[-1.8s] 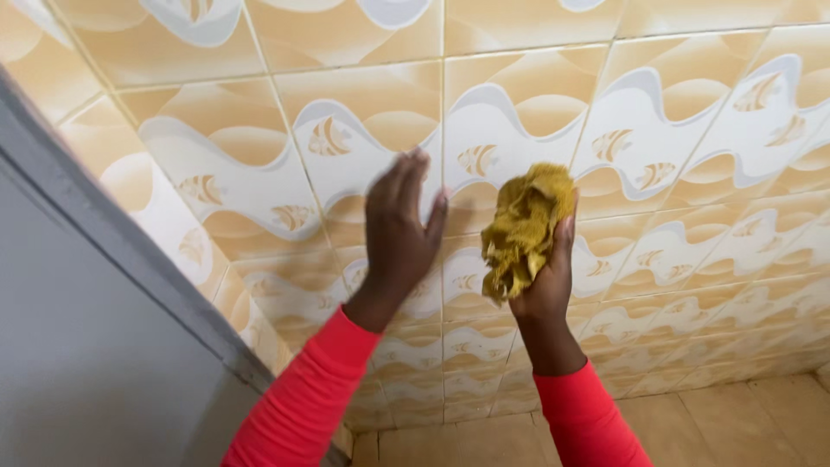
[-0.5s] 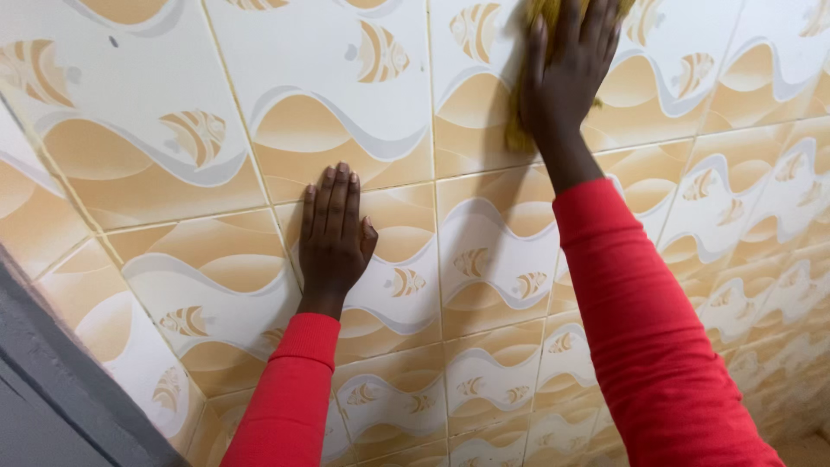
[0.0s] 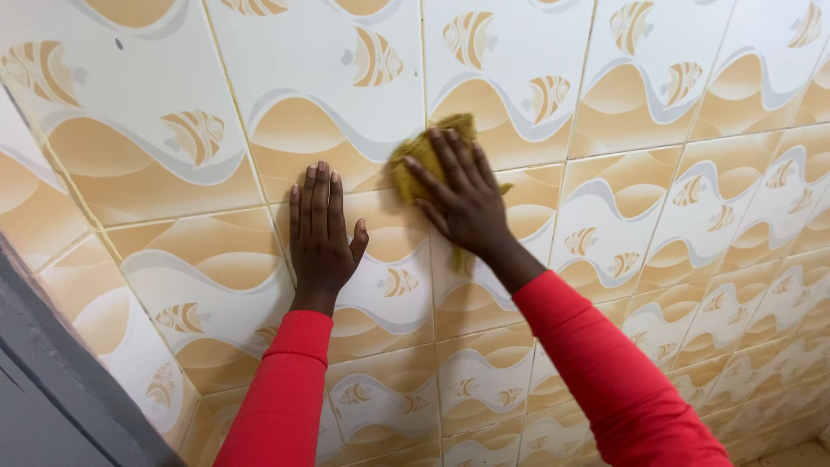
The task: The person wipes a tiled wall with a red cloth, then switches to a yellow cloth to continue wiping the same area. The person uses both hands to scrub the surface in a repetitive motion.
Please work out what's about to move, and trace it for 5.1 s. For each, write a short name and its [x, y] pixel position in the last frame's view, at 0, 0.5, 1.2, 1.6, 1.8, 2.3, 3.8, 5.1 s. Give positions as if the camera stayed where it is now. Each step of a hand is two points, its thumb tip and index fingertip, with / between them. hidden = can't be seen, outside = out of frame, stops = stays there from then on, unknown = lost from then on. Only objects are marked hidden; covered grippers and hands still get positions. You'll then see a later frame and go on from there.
mustard yellow cleaning cloth: [434, 163] outside outside [366, 162] [477, 78] [357, 44] outside [360, 182]
left hand: [357, 216]/[334, 175] [357, 207]/[328, 168] [344, 200]/[319, 160] [335, 211]/[313, 177] [338, 203]/[311, 173] [334, 202]/[304, 160] [301, 222]/[241, 183] [282, 206]/[235, 170]
right hand: [416, 195]/[409, 151] outside outside [361, 196]/[326, 156] [466, 109]/[454, 59] [339, 88]/[317, 19] outside [359, 221]/[334, 182]

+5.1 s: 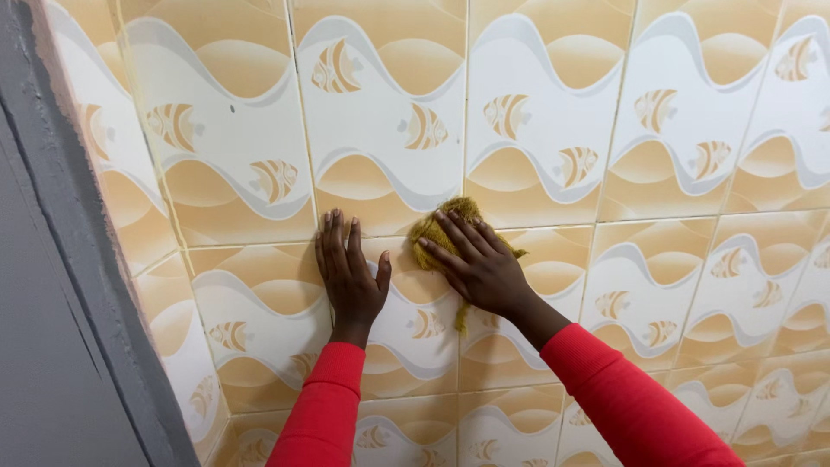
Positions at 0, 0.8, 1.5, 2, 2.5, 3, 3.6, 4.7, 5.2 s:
mustard yellow cleaning cloth: [449, 235] [453, 162] [429, 104] [346, 186] [348, 147] [316, 16] [349, 109] [218, 147] [391, 271]
left hand: [384, 253]/[353, 222] [375, 253]/[355, 219] [388, 257]/[344, 225] [390, 265]/[366, 223] [417, 192]/[371, 148] [357, 36]/outside [374, 134]/[373, 83] [247, 171]/[218, 123] [396, 305]/[407, 271]
right hand: [445, 269]/[428, 234] [438, 194]/[435, 145] [404, 143]/[404, 81] [359, 222]/[339, 167] [389, 184]/[381, 150] [435, 162]/[440, 121] [424, 182]/[433, 136] [411, 191]/[413, 150] [418, 194]/[416, 158]

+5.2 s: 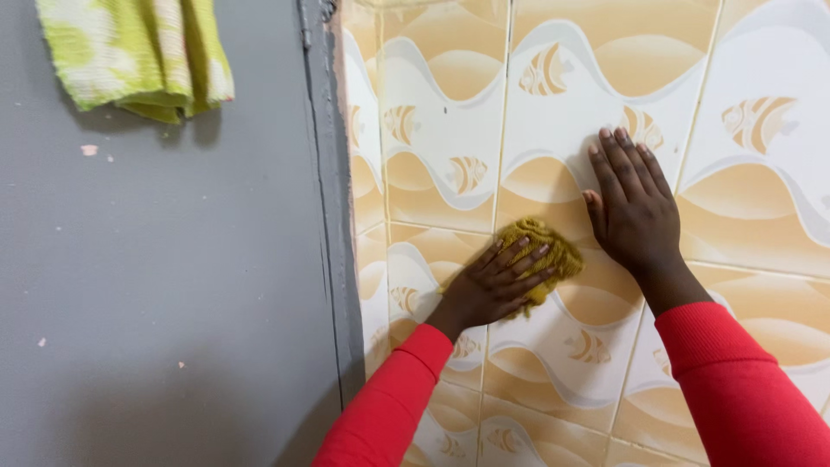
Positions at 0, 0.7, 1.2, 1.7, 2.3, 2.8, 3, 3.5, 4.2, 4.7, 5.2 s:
mustard yellow cleaning cloth: [536, 261] [532, 193] [414, 81] [550, 170] [403, 82] [577, 119] [548, 129] [562, 115] [516, 75] [624, 153] [471, 104]
left hand: [533, 296]/[553, 265] [552, 246]/[540, 188] [448, 122]/[431, 71] [556, 222]/[570, 175] [436, 113]/[411, 65] [598, 164]/[599, 121] [562, 161]/[565, 116] [593, 156]/[594, 110] [554, 92]/[541, 45] [622, 197]/[652, 155] [505, 130]/[489, 90]
right hand: [588, 186]/[594, 144] [573, 191]/[590, 145] [583, 195]/[595, 147] [601, 184]/[622, 140] [576, 204]/[600, 159] [589, 190]/[605, 152] [609, 196]/[627, 155] [621, 199]/[648, 148] [656, 188]/[694, 141] [648, 196]/[678, 147] [614, 211]/[621, 159]

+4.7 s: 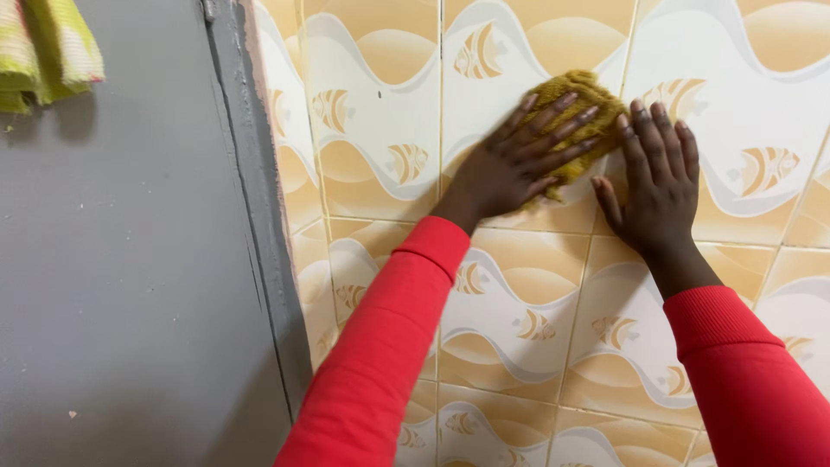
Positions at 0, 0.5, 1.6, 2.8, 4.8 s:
mustard yellow cleaning cloth: [572, 126] [408, 70] [541, 191] [529, 65] [706, 39]
left hand: [570, 174]/[599, 128] [448, 101]/[427, 53] [556, 249]/[573, 201] [533, 113]/[561, 60] [706, 52]/[705, 17]
right hand: [596, 172]/[625, 118] [562, 189]/[568, 132] [584, 166]/[590, 117] [713, 170]/[763, 117] [718, 188]/[775, 139]

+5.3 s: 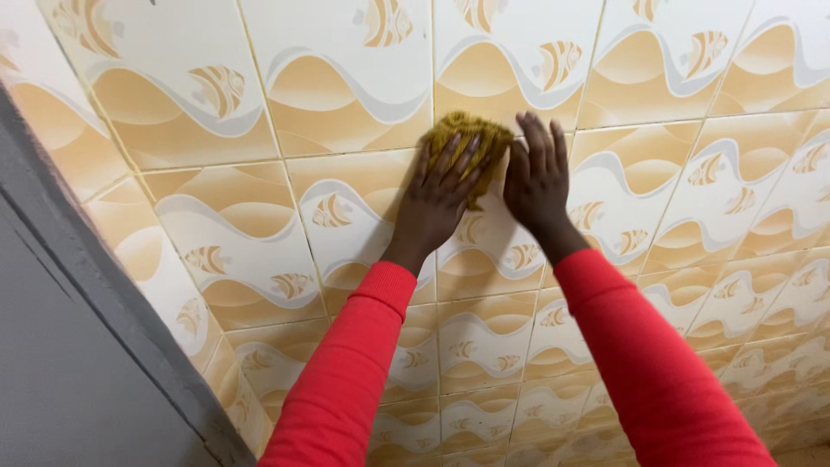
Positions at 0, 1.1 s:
mustard yellow cleaning cloth: [466, 152] [476, 241]
left hand: [469, 195]/[486, 156] [422, 219]/[430, 181]
right hand: [517, 155]/[513, 140] [449, 268]/[477, 238]

